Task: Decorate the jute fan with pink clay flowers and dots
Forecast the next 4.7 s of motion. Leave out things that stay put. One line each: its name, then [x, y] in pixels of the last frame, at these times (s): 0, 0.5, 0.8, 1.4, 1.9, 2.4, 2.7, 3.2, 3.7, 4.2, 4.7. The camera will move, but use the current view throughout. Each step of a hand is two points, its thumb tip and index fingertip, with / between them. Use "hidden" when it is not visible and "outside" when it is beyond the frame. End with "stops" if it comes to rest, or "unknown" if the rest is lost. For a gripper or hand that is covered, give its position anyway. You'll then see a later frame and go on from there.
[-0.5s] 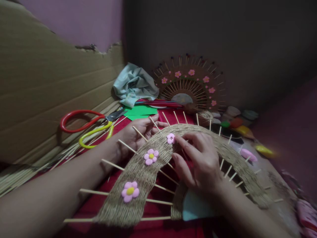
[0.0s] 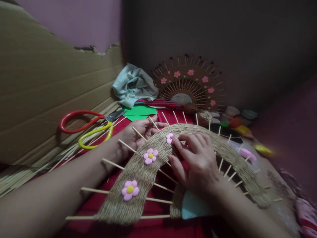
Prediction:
jute fan with bamboo spokes and light blue center: [188, 165] [180, 164] [185, 164] stops
small bag of yellow clay: [264, 150] [264, 150] [264, 150] [262, 147] [269, 137] [279, 144] [265, 182] [292, 217] [266, 210] [246, 204] [252, 209]
left hand: [156, 118]/[170, 126] [155, 120]/[165, 126] [144, 111]/[153, 118] [147, 115]/[148, 115] [150, 115]/[148, 117] [141, 117]/[137, 120] [206, 206]/[176, 180] [288, 208]/[249, 199] [254, 204]/[235, 200] [242, 206]/[230, 201] [223, 197]/[227, 197]
right hand: [170, 155]/[172, 139] [173, 153]/[171, 138] [195, 142]/[188, 138] [256, 143]/[258, 139] [260, 135]/[262, 132] [298, 156]/[273, 149] [274, 187]/[269, 180] [255, 223]/[235, 183] [236, 200]/[244, 205] [228, 201]/[226, 201] [232, 207]/[240, 211]

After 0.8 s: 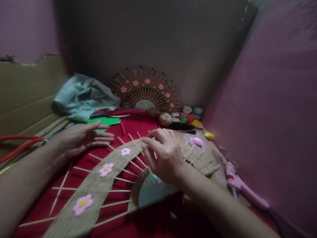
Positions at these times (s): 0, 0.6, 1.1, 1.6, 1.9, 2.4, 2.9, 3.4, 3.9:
small bag of yellow clay: [209, 136] [206, 135] [209, 127] [188, 133] [182, 162] [192, 180] [187, 181] [180, 183] [183, 184]
left hand: [100, 124]/[110, 130] [104, 128]/[104, 128] [106, 127]/[104, 130] [80, 134]/[76, 138] [134, 194]/[115, 183] [184, 173]/[170, 177] [176, 178]/[169, 181] [172, 183]/[170, 184] [162, 182]/[166, 181]
right hand: [144, 145]/[141, 142] [203, 133]/[204, 129] [204, 126]/[205, 124] [197, 138]/[192, 137] [190, 162]/[189, 158] [178, 192]/[170, 168] [175, 181]/[180, 182] [175, 184]/[172, 185] [175, 188]/[179, 188]

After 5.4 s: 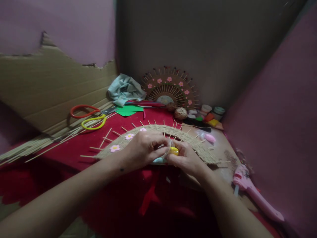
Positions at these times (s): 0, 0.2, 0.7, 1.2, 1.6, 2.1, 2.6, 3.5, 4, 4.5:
small bag of yellow clay: [174, 150] [174, 146] [177, 143] [175, 145] [174, 146] [173, 146] [179, 144] stops
left hand: [167, 149]/[168, 152] [156, 123]/[155, 126] [156, 130]/[156, 122] [146, 108]/[148, 108] [142, 111]/[141, 110] [139, 103]/[139, 108] [142, 117]/[145, 117] [142, 126]/[144, 127] stops
right hand: [169, 158]/[165, 155] [171, 154]/[168, 153] [171, 145]/[170, 146] [169, 148]/[168, 148] [168, 148]/[169, 151] [168, 148]/[166, 148] [171, 144]/[170, 143] [171, 144]/[169, 144] [171, 144]/[170, 146] [172, 144]/[171, 147]

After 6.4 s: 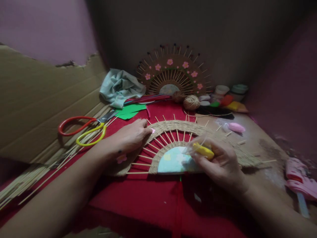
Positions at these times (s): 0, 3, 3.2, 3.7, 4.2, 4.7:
small bag of yellow clay: [203, 150] hidden [231, 106] [242, 111] [261, 119] [261, 119]
small bag of pink clay: [236, 127] [236, 127] [236, 127] [225, 114] [218, 129] [221, 140]
left hand: [150, 130]/[146, 133] [136, 118]/[138, 121] [136, 117]/[138, 120] [137, 114]/[140, 115] [182, 123]/[185, 126] [199, 134]/[200, 133]

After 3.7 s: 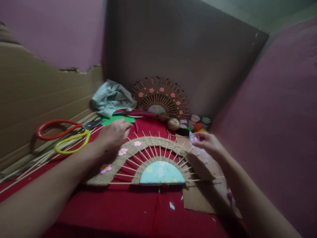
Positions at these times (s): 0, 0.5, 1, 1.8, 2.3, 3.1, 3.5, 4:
small bag of yellow clay: [206, 138] [213, 144] stops
small bag of pink clay: [196, 139] [192, 149] [194, 156] [189, 154] [192, 157] [189, 159] [195, 153] [199, 180]
left hand: [129, 128]/[131, 129] [170, 142]/[171, 144] [179, 151]/[180, 151] [173, 151]/[175, 152] [174, 151]/[174, 156] [174, 157]/[171, 159] [172, 142]/[169, 146] outside
right hand: [191, 143]/[192, 139] [183, 151]/[184, 148] [183, 157]/[182, 152] [177, 157]/[176, 148] [182, 161]/[175, 150] [180, 152]/[179, 158] [186, 149]/[187, 151] [187, 180]/[186, 180]

